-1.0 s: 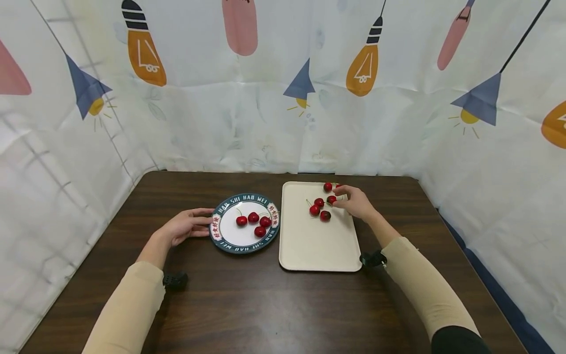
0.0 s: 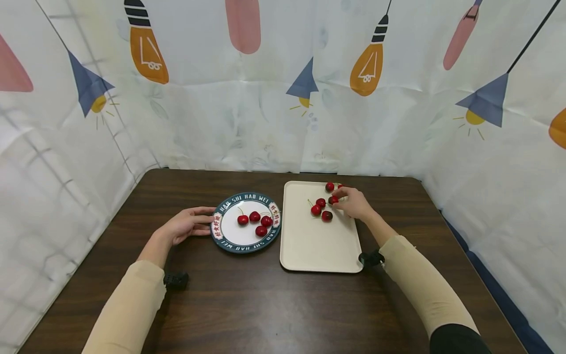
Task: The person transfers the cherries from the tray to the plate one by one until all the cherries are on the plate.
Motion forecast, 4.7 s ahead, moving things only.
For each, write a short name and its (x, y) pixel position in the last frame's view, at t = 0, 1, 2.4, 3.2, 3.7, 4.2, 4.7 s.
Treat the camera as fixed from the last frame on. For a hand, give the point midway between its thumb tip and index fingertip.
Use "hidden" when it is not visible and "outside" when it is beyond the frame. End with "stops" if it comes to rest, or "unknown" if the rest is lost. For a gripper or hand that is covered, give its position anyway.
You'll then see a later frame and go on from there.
red cherry: (333, 200) (317, 193) (278, 205) (263, 210) (256, 214) (252, 226) (252, 226)
right hand: (325, 201) (308, 194) (267, 207) (252, 212) (246, 216) (251, 212) (272, 203)

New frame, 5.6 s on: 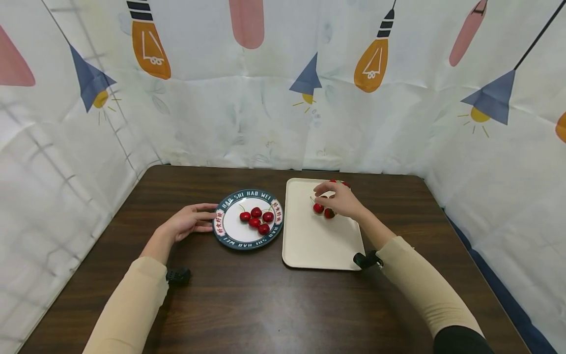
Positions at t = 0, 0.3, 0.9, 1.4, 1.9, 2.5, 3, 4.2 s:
dark red cherry: (329, 212) (329, 212) (329, 213) (329, 213) (329, 209) (310, 202) (292, 203) (268, 208)
right hand: (307, 196) (317, 197) (321, 212) (321, 216) (321, 212) (302, 204) (283, 205) (281, 198)

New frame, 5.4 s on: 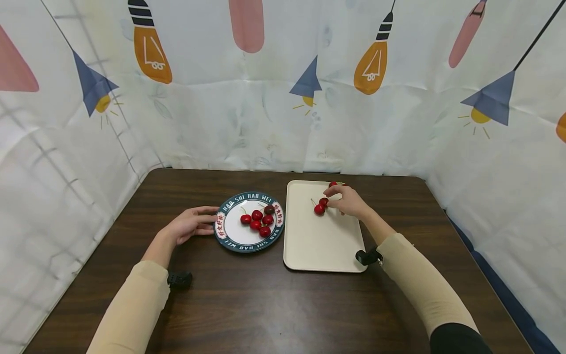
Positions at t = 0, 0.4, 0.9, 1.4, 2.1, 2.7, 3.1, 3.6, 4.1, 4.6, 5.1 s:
red cherry: (324, 203) (324, 202) (324, 200) (324, 193) (311, 190) (293, 193) (280, 197) (266, 203) (256, 206) stops
right hand: (318, 200) (317, 203) (318, 201) (317, 194) (303, 193) (284, 195) (270, 199) (257, 205) (255, 202) (272, 198) (293, 195)

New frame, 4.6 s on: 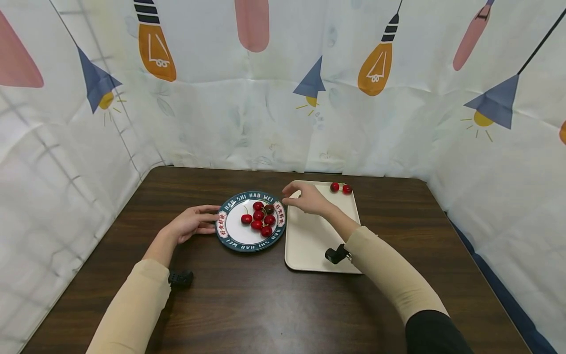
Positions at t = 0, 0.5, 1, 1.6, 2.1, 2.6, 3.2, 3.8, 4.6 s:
red cherry: (323, 209) (323, 209) (323, 209) (323, 209) (322, 209) (316, 206) (302, 208) (284, 214) (263, 224)
right hand: (274, 198) (295, 195) (309, 199) (314, 208) (314, 211) (307, 209) (292, 211) (274, 216) (253, 227)

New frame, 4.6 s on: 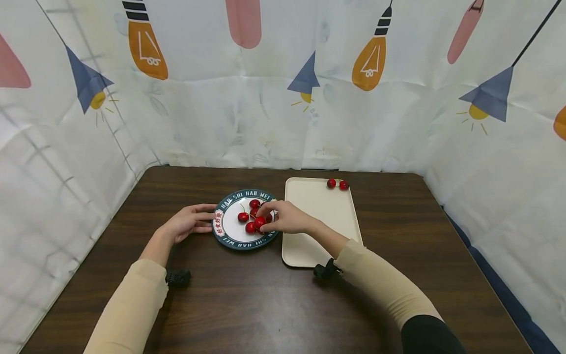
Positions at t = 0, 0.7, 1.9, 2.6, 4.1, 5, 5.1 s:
red cherry: (259, 222) (240, 234) stops
right hand: (249, 226) (243, 228) (297, 201) (324, 190) (333, 187) (332, 193) (331, 194)

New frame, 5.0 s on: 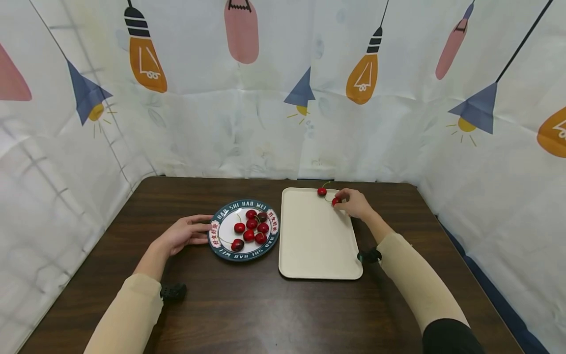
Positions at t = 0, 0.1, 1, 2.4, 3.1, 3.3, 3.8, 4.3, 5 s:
red cherry: (336, 202) (336, 202) (321, 205) (279, 218) (264, 229) (258, 232) (252, 236) (250, 240) (249, 244)
right hand: (327, 202) (327, 203) (310, 207) (269, 221) (254, 232) (249, 234) (241, 240) (241, 242) (264, 226)

